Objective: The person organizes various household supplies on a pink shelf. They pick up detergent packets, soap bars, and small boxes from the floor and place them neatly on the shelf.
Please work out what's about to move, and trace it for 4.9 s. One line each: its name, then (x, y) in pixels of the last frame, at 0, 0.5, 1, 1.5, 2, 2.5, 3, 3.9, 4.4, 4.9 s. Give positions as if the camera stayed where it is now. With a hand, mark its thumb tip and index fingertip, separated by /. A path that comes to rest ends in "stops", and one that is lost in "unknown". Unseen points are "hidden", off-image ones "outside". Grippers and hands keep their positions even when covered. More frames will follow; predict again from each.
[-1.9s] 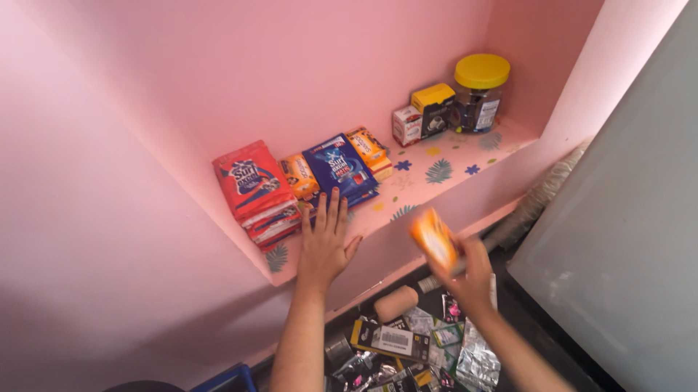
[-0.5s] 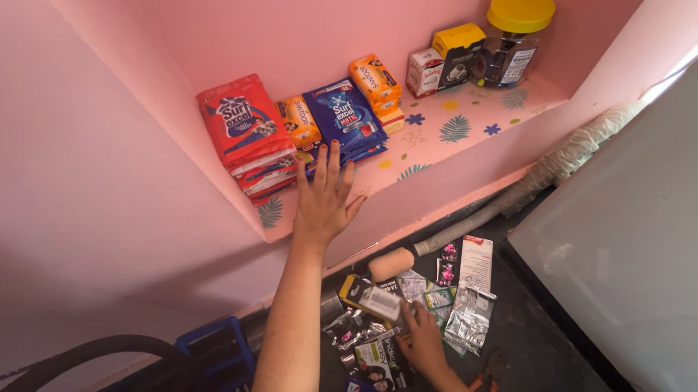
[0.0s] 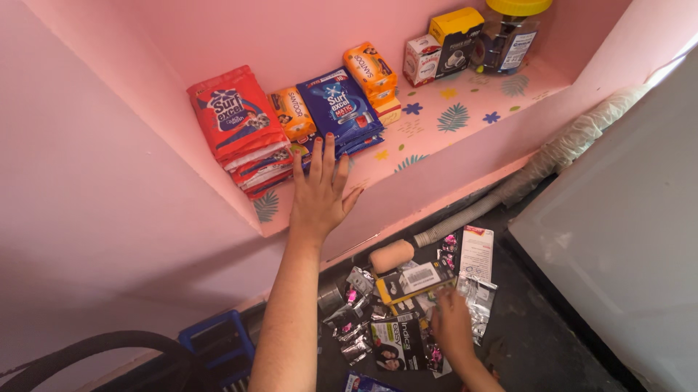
blue Surf Excel detergent packet: (371, 385) (388, 342) (409, 289) (387, 191) (323, 104) (326, 104) (329, 117) (338, 106) stops
left hand: (363, 188)/(343, 153) (358, 189)/(339, 156) (361, 190)/(342, 155) (360, 190)/(337, 160) (357, 193)/(345, 158) (363, 192)/(331, 154) (362, 190)/(330, 150) (362, 190)/(338, 163) (348, 268)/(330, 250) outside
right hand: (435, 311)/(435, 296) (360, 375)/(354, 368) (431, 284)/(446, 230) (406, 185)/(413, 138) (336, 88)/(328, 78) (340, 145)/(333, 120) (306, 107)/(308, 87) (459, 301)/(463, 287) unknown

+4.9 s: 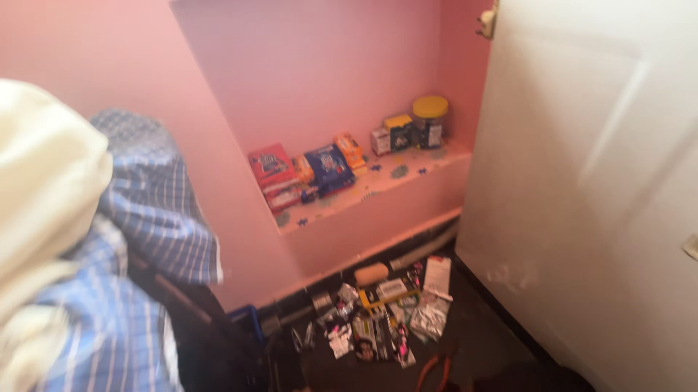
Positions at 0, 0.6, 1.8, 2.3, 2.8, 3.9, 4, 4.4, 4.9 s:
peach bottle with black cap: (371, 273) (371, 273) (371, 273) (371, 273) (371, 273) (353, 257) (358, 237) (359, 142) (340, 137)
left hand: (316, 389)/(300, 377) outside (349, 364)/(336, 363) (379, 287)/(367, 269) (367, 287)/(357, 280) (348, 261)/(337, 248) (339, 246)/(328, 233) (331, 232)/(308, 212) (331, 231)/(308, 214)
right hand: (471, 386)/(467, 361) (536, 322)/(544, 303) (415, 357)/(407, 348) (406, 356)/(403, 353) (433, 322)/(422, 315) (364, 266)/(364, 249) (366, 250)/(370, 232) (362, 160)/(372, 146) (354, 152)/(355, 140)

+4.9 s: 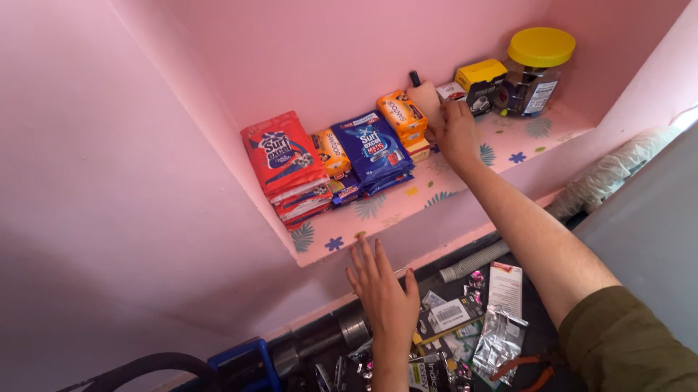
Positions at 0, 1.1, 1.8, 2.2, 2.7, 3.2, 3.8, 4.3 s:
black and yellow cable box: (445, 318) (440, 312) (442, 297) (386, 300) (383, 295) (401, 304) (424, 324) (433, 332)
black and yellow cable box: hidden hidden (430, 341) (430, 341) (417, 333) (429, 347) (498, 279) (478, 320)
left hand: (410, 270)/(374, 239) (420, 288)/(408, 269) (421, 287)/(405, 262) (360, 283)/(364, 270) (338, 289)/(350, 265) (360, 281)/(375, 261) (396, 278)/(407, 275) (413, 286)/(422, 278)
right hand: (439, 126)/(443, 108) (464, 327)/(456, 288) (483, 306)/(450, 315) (443, 311)/(440, 312) (429, 355)/(434, 330) (431, 338)/(436, 316) (505, 263)/(520, 248) (448, 260)/(460, 237)

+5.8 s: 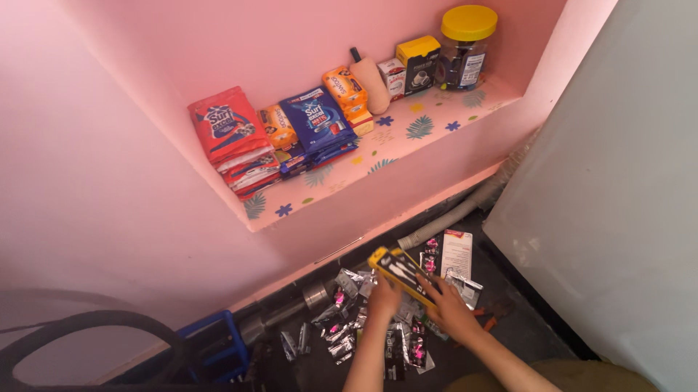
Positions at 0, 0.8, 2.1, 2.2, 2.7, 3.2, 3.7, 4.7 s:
black and yellow cable box: (401, 279) (393, 294) (401, 298) stops
black and yellow cable box: (412, 271) (406, 274) (389, 268) stops
Indica hair colour packet with couple picture: (393, 354) (396, 364) (347, 201) (328, 177) (292, 113) (289, 120) stops
Indica hair colour packet with silver back: (461, 293) (461, 293) (461, 293) (461, 293) (461, 293) (461, 293) (454, 300) (433, 266)
left hand: (394, 291)/(384, 278) (387, 340)/(387, 332) (322, 216)/(322, 208) (312, 203)/(299, 187) (324, 182)/(297, 150) (350, 209)/(326, 176) (405, 284)/(396, 258) (401, 259)/(394, 248)
right hand: (427, 309)/(416, 275) (418, 311)/(416, 281) (385, 219)/(384, 207) (370, 194)/(372, 183) (313, 124)/(323, 117) (415, 202)/(411, 188) (461, 298)/(472, 278) (454, 264)/(449, 263)

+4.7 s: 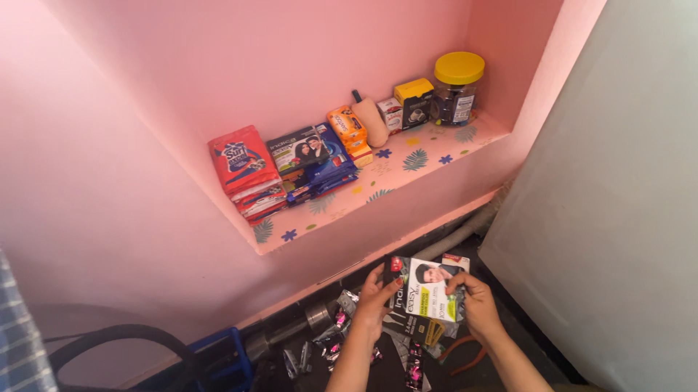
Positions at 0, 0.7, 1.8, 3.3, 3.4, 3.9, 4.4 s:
black and yellow cable box: (414, 326) (414, 326) (391, 318) (364, 259) (353, 249) (269, 133) (262, 127)
black and yellow cable box: (381, 290) (381, 290) (397, 300) (365, 275) (355, 266) (271, 151) (264, 143)
Indica hair colour packet with silver back: (425, 289) (316, 194) (299, 151) stops
left hand: (397, 282)/(392, 270) (311, 216)/(309, 200) (372, 283)/(360, 266) (353, 260)/(343, 252) (337, 251)/(332, 243) (264, 148)/(230, 148) (256, 151)/(218, 143)
right hand: (449, 287)/(444, 286) (356, 207)/(348, 193) (408, 329)/(420, 303) (390, 297)/(388, 261) (385, 277)/(378, 246) (313, 152)/(306, 127) (301, 148)/(296, 117)

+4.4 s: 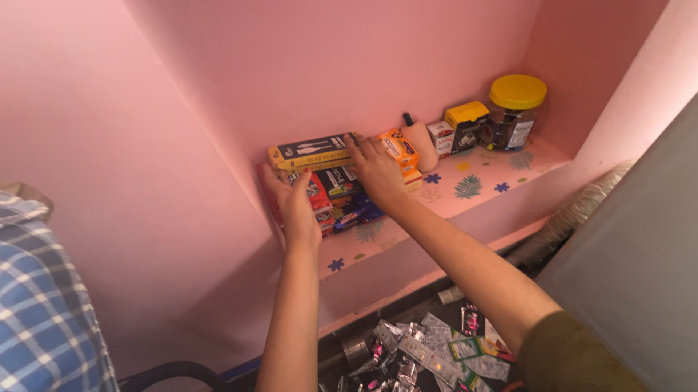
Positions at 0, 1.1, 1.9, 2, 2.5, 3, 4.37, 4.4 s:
orange-handled pliers: hidden (529, 391) (527, 364) (522, 365) (504, 364) (520, 311) (466, 162) (466, 162)
left hand: (307, 173)/(265, 161) (459, 390)/(435, 355) outside/(476, 355) outside/(481, 363) (471, 374)/(467, 349) (460, 344)/(442, 304) (427, 328)/(403, 291) (428, 331)/(404, 295)
right hand: (350, 169)/(349, 137) outside/(492, 384) (537, 355)/(527, 337) (541, 360)/(526, 336) (516, 377)/(522, 337) (507, 327)/(496, 304) (447, 313)/(447, 305) (441, 332)/(440, 322)

